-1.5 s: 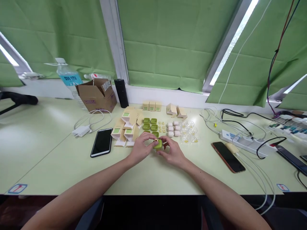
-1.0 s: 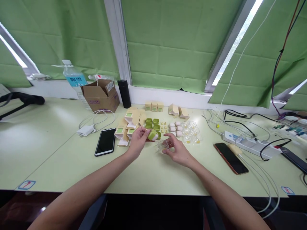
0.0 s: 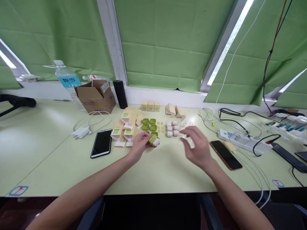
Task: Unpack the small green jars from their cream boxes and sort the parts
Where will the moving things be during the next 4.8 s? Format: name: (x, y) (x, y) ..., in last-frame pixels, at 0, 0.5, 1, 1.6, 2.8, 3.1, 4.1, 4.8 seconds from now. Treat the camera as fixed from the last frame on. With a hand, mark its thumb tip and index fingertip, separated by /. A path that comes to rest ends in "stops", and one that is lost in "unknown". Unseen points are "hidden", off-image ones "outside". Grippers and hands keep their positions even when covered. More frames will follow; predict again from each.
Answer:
pale pink jar insert: (156, 142) hidden hidden (156, 141) (159, 137) (170, 127) (176, 139) (177, 139)
left hand: (154, 133)/(150, 137) (154, 137)/(150, 141) (158, 142)/(158, 134) (156, 141)/(159, 136) (157, 143)/(158, 135) (155, 140)/(154, 132) (156, 142)/(156, 133) (157, 142)/(157, 130)
right hand: (183, 139)/(179, 133) (157, 146)/(148, 143) (159, 142)/(153, 138) (157, 143)/(152, 136) (159, 140)/(157, 134) (170, 130)/(170, 125) (179, 139)/(175, 134) (158, 143)/(155, 130)

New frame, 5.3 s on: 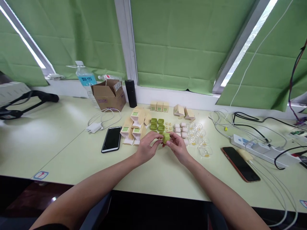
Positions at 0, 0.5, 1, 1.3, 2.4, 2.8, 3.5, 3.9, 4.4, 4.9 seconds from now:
green jar lid: (166, 137) (165, 138) (164, 138) (165, 138) (164, 143) (163, 143) (162, 146) stops
small gold ring pin: (162, 138) (160, 138) (160, 140) (161, 139) (166, 140) (168, 140) (171, 135) (171, 135) (167, 145) hidden
left hand: (161, 140)/(163, 139) (160, 139)/(162, 140) (160, 140)/(161, 144) (161, 139)/(161, 141) (166, 148)/(166, 139) (164, 148)/(164, 140) (161, 150)/(160, 145) (160, 150)/(160, 144) (157, 137)/(158, 132) (161, 108)/(162, 101)
right hand: (167, 142)/(165, 135) (165, 143)/(165, 136) (163, 147)/(164, 138) (163, 145)/(164, 136) (168, 142)/(164, 144) (172, 138)/(168, 139) (174, 135)/(171, 137) (174, 136)/(171, 136) (166, 147)/(166, 150) (153, 169)/(160, 169)

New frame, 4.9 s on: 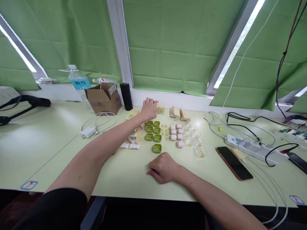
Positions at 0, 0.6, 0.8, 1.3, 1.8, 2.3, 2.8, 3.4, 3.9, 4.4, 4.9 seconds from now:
cream carton with green label: (161, 109) (162, 110) (165, 106) (155, 129) (160, 140) (157, 141) (158, 142) (156, 140) (159, 139) (157, 139) (151, 135)
left hand: (157, 111)/(157, 103) (162, 113)/(165, 107) (163, 111)/(166, 104) (156, 132)/(148, 123) (160, 146)/(158, 132) (158, 147)/(160, 136) (155, 147)/(163, 138) (156, 145)/(158, 137) (154, 145)/(160, 133) (153, 144)/(161, 134) (149, 139)/(156, 128)
right hand: (149, 172)/(156, 172) (149, 174)/(156, 173) (149, 173)/(156, 172) (160, 146)/(166, 133) (163, 147)/(168, 132) (166, 144)/(167, 132) (164, 147)/(165, 133) (174, 139)/(177, 130) (176, 141)/(164, 137) (164, 143)/(165, 147) (175, 135)/(176, 137)

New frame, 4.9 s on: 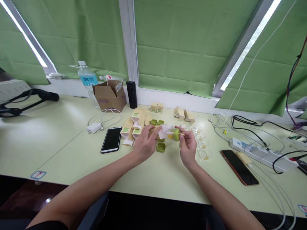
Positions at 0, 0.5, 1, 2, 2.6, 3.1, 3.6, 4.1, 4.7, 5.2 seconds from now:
cream carton with green label: (157, 133) (154, 126) (160, 132) (166, 130) (167, 131) (168, 130) (168, 129) (167, 129) (169, 130) (171, 131)
green jar lid: (176, 135) (176, 147) (175, 151) stops
clear jar base: (170, 134) (176, 153) (174, 156) stops
left hand: (153, 137)/(161, 127) (152, 128)/(149, 120) (154, 127)/(157, 124) (163, 138)/(161, 125) (162, 142)/(161, 128) (164, 140)/(162, 127) (164, 141)/(161, 129) (162, 137)/(161, 129) (165, 139)/(163, 129) (166, 136)/(163, 139)
right hand: (181, 134)/(180, 137) (177, 144)/(178, 145) (172, 134)/(171, 133) (171, 132)/(171, 128) (170, 133)/(169, 129) (172, 131)/(171, 129) (172, 131)/(172, 129) (170, 131)/(170, 128) (171, 133)/(173, 127) (172, 133)/(175, 128)

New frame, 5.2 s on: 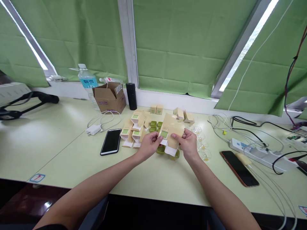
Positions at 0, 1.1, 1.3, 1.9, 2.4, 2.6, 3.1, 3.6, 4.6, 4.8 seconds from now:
cream carton with green label: (171, 132) (170, 114) stops
green jar lid: (176, 155) (176, 155) (176, 155) (174, 152) (171, 148) (168, 150) (166, 149) (159, 141) (160, 141) (156, 140)
clear jar base: (175, 158) (175, 158) (175, 158) (174, 157) (170, 154) (167, 154) (166, 154) (183, 149) (192, 153) (194, 154)
right hand: (171, 134)/(174, 130) (173, 146)/(171, 145) (175, 145)/(173, 145) (174, 159)/(175, 150) (169, 155)/(168, 145) (166, 157)/(167, 143) (165, 158)/(165, 140) (183, 153)/(180, 145) (181, 147)/(177, 139) (162, 147)/(155, 141)

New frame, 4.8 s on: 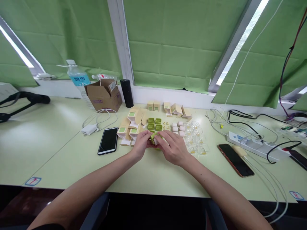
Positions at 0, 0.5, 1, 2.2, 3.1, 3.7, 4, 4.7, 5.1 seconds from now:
green jar lid: (153, 137) (160, 139) (158, 142) (160, 138) (153, 132) (154, 132) (156, 134) (165, 137) (165, 138)
pale pink jar insert: (156, 141) (162, 142) (162, 143) (165, 138) (174, 140) (175, 141) (175, 141) hidden hidden
left hand: (156, 134)/(153, 137) (159, 138)/(161, 131) (161, 144)/(164, 135) (165, 145)/(164, 135) (157, 136)/(156, 128) (158, 137)/(157, 129) (160, 139)/(158, 128) (161, 143)/(162, 136) (159, 139)/(162, 137)
right hand: (161, 144)/(153, 138) (164, 143)/(160, 138) (165, 145)/(161, 138) (165, 141)/(163, 135) (177, 141)/(174, 138) (177, 138)/(175, 133) (178, 133)/(177, 126) (165, 143)/(164, 131) (165, 143)/(164, 133)

